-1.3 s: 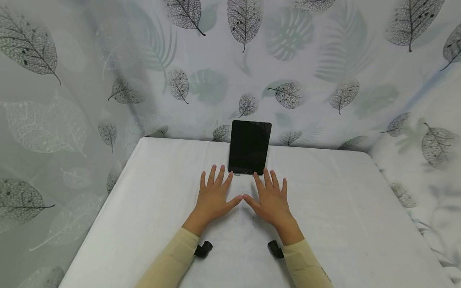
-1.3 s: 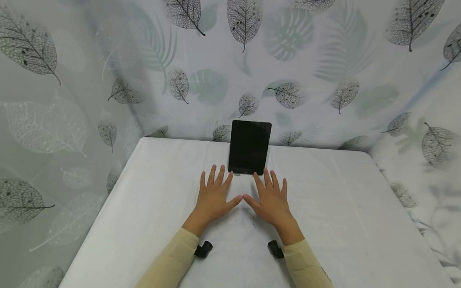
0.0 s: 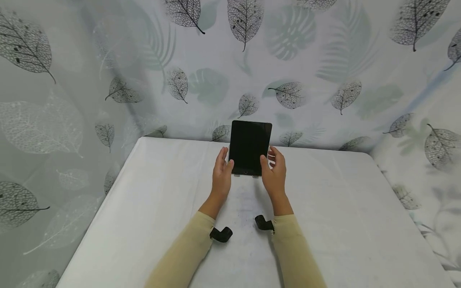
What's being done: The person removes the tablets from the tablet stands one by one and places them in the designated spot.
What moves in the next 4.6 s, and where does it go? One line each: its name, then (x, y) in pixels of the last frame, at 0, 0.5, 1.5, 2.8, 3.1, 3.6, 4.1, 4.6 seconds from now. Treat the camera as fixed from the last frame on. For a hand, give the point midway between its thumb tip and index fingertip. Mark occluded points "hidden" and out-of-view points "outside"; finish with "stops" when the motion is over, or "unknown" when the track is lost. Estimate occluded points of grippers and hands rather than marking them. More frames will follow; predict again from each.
black tablet: (249, 148) (249, 148) (249, 147) (251, 149) (250, 148) (250, 147) (247, 145) (240, 141)
left hand: (230, 154) (231, 157) (232, 163) (232, 163) (233, 163) (232, 161) (229, 159) (221, 156)
right hand: (269, 152) (268, 158) (264, 167) (264, 170) (266, 169) (266, 167) (264, 164) (258, 162)

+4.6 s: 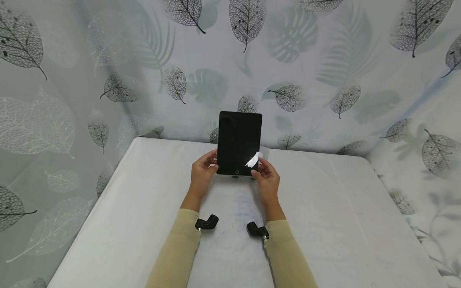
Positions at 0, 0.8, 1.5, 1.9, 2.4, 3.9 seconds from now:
black tablet: (239, 143) (215, 142) (198, 151) (198, 159) (198, 162) (198, 166)
left hand: (219, 159) (195, 158) (179, 164) (179, 169) (180, 171) (180, 173)
right hand: (257, 165) (234, 163) (217, 170) (216, 174) (215, 175) (213, 182)

